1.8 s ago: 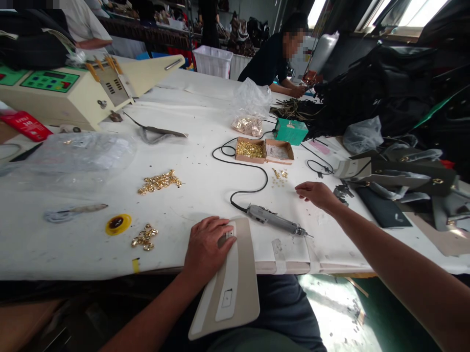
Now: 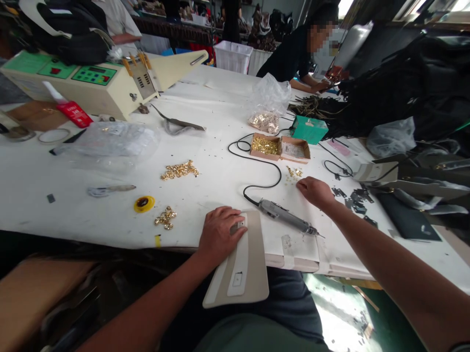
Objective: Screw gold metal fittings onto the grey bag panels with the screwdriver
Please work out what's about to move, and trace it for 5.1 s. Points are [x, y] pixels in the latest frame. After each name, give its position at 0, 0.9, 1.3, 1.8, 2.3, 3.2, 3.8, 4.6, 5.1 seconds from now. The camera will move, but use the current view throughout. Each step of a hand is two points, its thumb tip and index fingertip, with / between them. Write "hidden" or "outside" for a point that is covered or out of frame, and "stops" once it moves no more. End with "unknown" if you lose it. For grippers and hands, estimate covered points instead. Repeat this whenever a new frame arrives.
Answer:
grey corded electric screwdriver: [286, 217] [286, 217] [286, 217] [286, 217] [286, 217] [292, 191] [277, 191] [271, 192] [270, 192]
right hand: [299, 185]/[298, 189] [244, 225]/[245, 228] [245, 224]/[247, 228] [245, 224]/[248, 226] [245, 224]/[249, 229] [294, 203]/[284, 201] [250, 197]/[257, 206] [244, 201]/[251, 211] [241, 204]/[249, 211]

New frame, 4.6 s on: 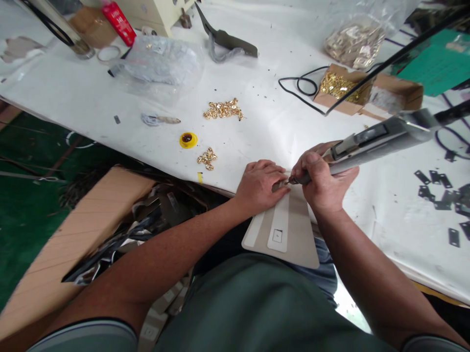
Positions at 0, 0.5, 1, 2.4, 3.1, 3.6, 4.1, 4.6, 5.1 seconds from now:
grey bag panel with wrapped handle: [281, 221] [280, 220] [277, 212] [274, 249] [219, 240] [202, 240] [202, 225] [245, 223] [262, 225]
grey corded electric screwdriver: [363, 147] [356, 148] [330, 149] [320, 164] stops
small gold metal fitting: hidden hidden hidden hidden hidden [210, 159] [223, 176] [254, 216] [273, 222]
left hand: [290, 189]/[289, 181] [289, 190]/[289, 181] [287, 190]/[286, 181] [238, 224]/[238, 209] [217, 246]/[224, 228] [196, 239]/[205, 227] [195, 223]/[203, 210] [241, 231]/[246, 213] [263, 244]/[267, 226]
right hand: [308, 152]/[310, 169] [301, 156]/[305, 169] [301, 152]/[303, 157] [329, 261]/[315, 233] [235, 203]/[235, 188] [214, 163]/[211, 161] [221, 179]/[228, 181] [257, 225]/[257, 224] [278, 231]/[273, 234]

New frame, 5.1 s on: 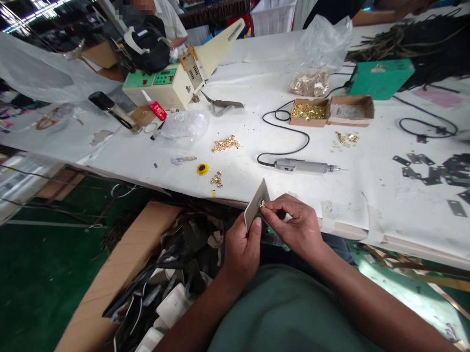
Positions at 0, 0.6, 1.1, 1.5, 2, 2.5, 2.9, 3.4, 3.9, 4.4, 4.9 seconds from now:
grey bag panel with wrapped handle: [257, 210] [256, 215] [272, 220] [290, 240] [288, 233] [290, 237] [288, 242] [288, 238] [288, 239] stops
left hand: [258, 222]/[261, 212] [267, 231]/[260, 206] [293, 254]/[264, 200] [272, 203]/[261, 178] [285, 197]/[280, 177] [288, 200]/[285, 181] [287, 207]/[286, 190] [289, 205]/[288, 187] [285, 204]/[288, 189] [287, 206]/[290, 200] [286, 206]/[289, 199]
right hand: [265, 209]/[263, 213] [264, 216]/[259, 209] [272, 214]/[268, 212] [287, 203]/[281, 203] [290, 197]/[288, 199] [291, 200]/[291, 204] [291, 208]/[294, 212] [292, 206]/[298, 208] [290, 206]/[298, 208] [297, 201]/[301, 204] [354, 169]/[352, 171]

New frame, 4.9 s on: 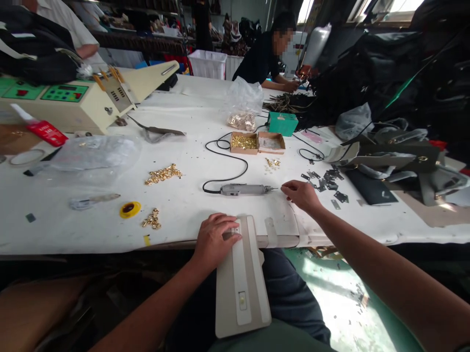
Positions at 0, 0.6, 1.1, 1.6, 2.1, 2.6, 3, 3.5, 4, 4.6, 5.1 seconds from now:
right hand: [283, 190]/[282, 191] [275, 177]/[276, 175] [282, 205]/[280, 202] [276, 205]/[275, 207] [276, 208]/[275, 209] [285, 201]/[284, 199] [285, 205]/[282, 205] stops

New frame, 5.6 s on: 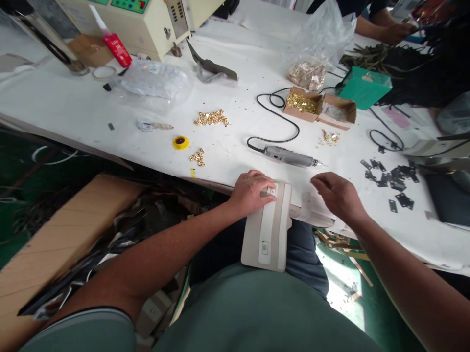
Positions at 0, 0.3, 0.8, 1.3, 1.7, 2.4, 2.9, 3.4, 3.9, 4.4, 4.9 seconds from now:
grey corded electric screwdriver: [291, 157] [291, 157] [291, 157] [291, 157] [291, 157] [288, 157] [320, 141] [327, 155] [320, 157] [313, 160] [304, 163]
right hand: [312, 182]/[310, 185] [278, 190]/[276, 194] [275, 192]/[274, 193] [274, 190]/[276, 193] [276, 191]/[276, 194] [287, 165]/[290, 154] [319, 143]/[307, 149] [288, 160]/[291, 174] [281, 164]/[287, 176] [278, 167]/[280, 172] unknown

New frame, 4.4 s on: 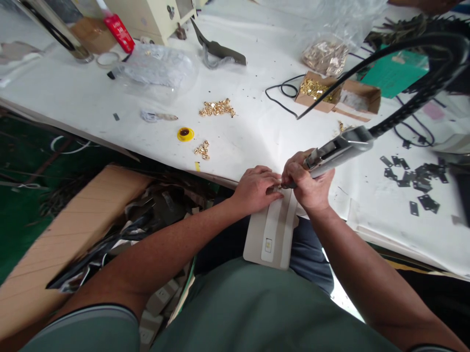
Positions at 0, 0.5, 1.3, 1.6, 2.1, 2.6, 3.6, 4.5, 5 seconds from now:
grey bag panel with wrapped handle: [270, 225] [270, 226] [272, 223] [272, 223] [273, 220] [293, 222] [296, 224] [297, 243] [298, 250]
grey corded electric screwdriver: [330, 156] [318, 159] [306, 161] [317, 166] stops
small gold metal fitting: hidden hidden hidden hidden [280, 200] [307, 208] [313, 205] hidden hidden
left hand: [280, 195]/[283, 187] [280, 195]/[281, 187] [279, 195]/[279, 185] [279, 196]/[274, 191] [272, 217]/[273, 206] [291, 218]/[288, 217] [296, 208]/[286, 219] [308, 216]/[297, 227] [311, 212]/[296, 220]

